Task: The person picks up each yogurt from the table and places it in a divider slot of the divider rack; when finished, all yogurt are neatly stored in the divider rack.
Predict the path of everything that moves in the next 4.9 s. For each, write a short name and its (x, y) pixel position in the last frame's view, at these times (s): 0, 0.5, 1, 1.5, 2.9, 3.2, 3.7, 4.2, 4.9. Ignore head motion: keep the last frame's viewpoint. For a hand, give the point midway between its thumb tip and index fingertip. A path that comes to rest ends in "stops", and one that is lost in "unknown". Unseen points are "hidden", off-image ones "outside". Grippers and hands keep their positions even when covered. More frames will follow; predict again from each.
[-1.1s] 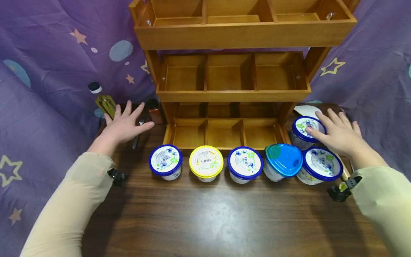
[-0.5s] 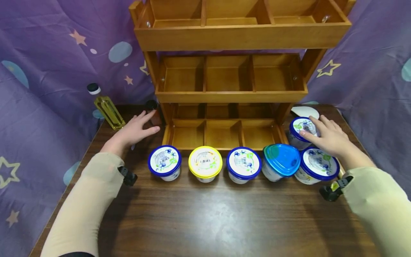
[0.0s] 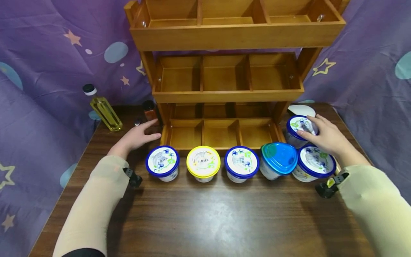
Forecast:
yogurt tub with blue-rimmed lid: (301, 131) (301, 131) (301, 130) (300, 130) (298, 124) (288, 123) (269, 124) (262, 126) (265, 129)
left hand: (166, 127) (171, 132) (173, 134) unknown
right hand: (306, 124) (305, 127) (306, 126) (303, 127) (305, 123) (295, 122) (277, 123) (269, 124) (271, 127)

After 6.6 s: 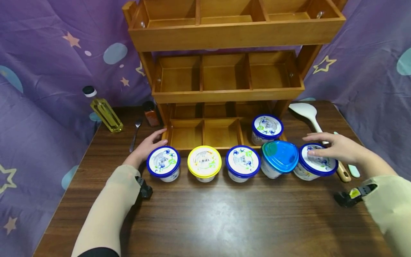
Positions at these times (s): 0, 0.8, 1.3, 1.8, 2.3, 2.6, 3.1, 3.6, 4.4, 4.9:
yogurt tub with blue-rimmed lid: (316, 161) (316, 160) (315, 159) (319, 145) (321, 128) (310, 120) (282, 120) (252, 122) (232, 125) (227, 127)
right hand: (309, 146) (314, 157) (314, 156) (320, 142) (320, 127) (311, 120) (284, 121) (256, 122) (235, 124) (229, 127)

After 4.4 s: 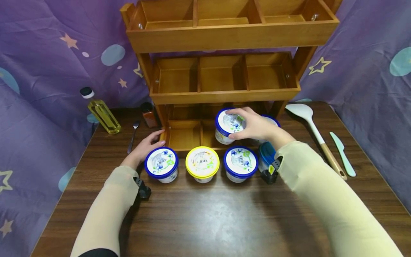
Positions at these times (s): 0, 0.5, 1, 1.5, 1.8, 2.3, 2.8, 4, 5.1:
yogurt tub with blue-rimmed lid: (230, 125) (224, 127) (222, 130) stops
right hand: (233, 125) (227, 127) (225, 131) (225, 131) (228, 129) (236, 128) (254, 130) (277, 150) (280, 155)

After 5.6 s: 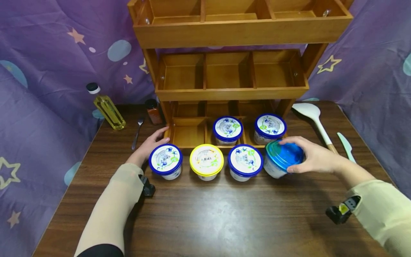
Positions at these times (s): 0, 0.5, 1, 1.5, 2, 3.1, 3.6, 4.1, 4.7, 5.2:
tub with triangular blue lid: (284, 158) (286, 138) (269, 127) (231, 123) (205, 124) (191, 127) stops
right hand: (286, 154) (289, 137) (273, 126) (237, 124) (211, 124) (196, 126) (192, 128) (192, 128) (200, 126) (232, 133)

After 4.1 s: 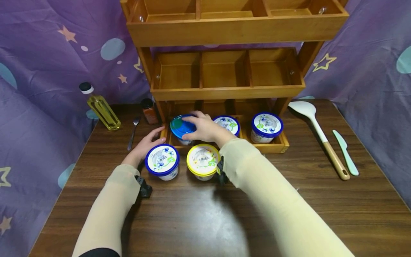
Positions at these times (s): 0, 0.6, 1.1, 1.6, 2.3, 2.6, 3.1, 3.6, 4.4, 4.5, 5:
yogurt tub with blue-rimmed lid: (241, 163) (241, 163) (241, 163) (241, 163) (243, 162) (243, 160) (252, 145) (265, 124) (291, 72) (291, 70) (289, 68)
right hand: (189, 128) (197, 125) (229, 132) (247, 152) (247, 163) (248, 161) (257, 148) (270, 128) (295, 83) (294, 82) (291, 79)

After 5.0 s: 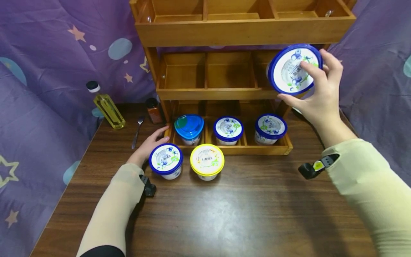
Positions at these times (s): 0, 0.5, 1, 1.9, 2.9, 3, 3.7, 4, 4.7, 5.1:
yogurt tub with blue-rimmed lid: (295, 70) (289, 67) (285, 67) stops
right hand: (296, 81) (289, 79) (285, 74) (285, 74) (282, 96) (278, 101) (233, 143) (221, 157) (212, 166) (212, 164)

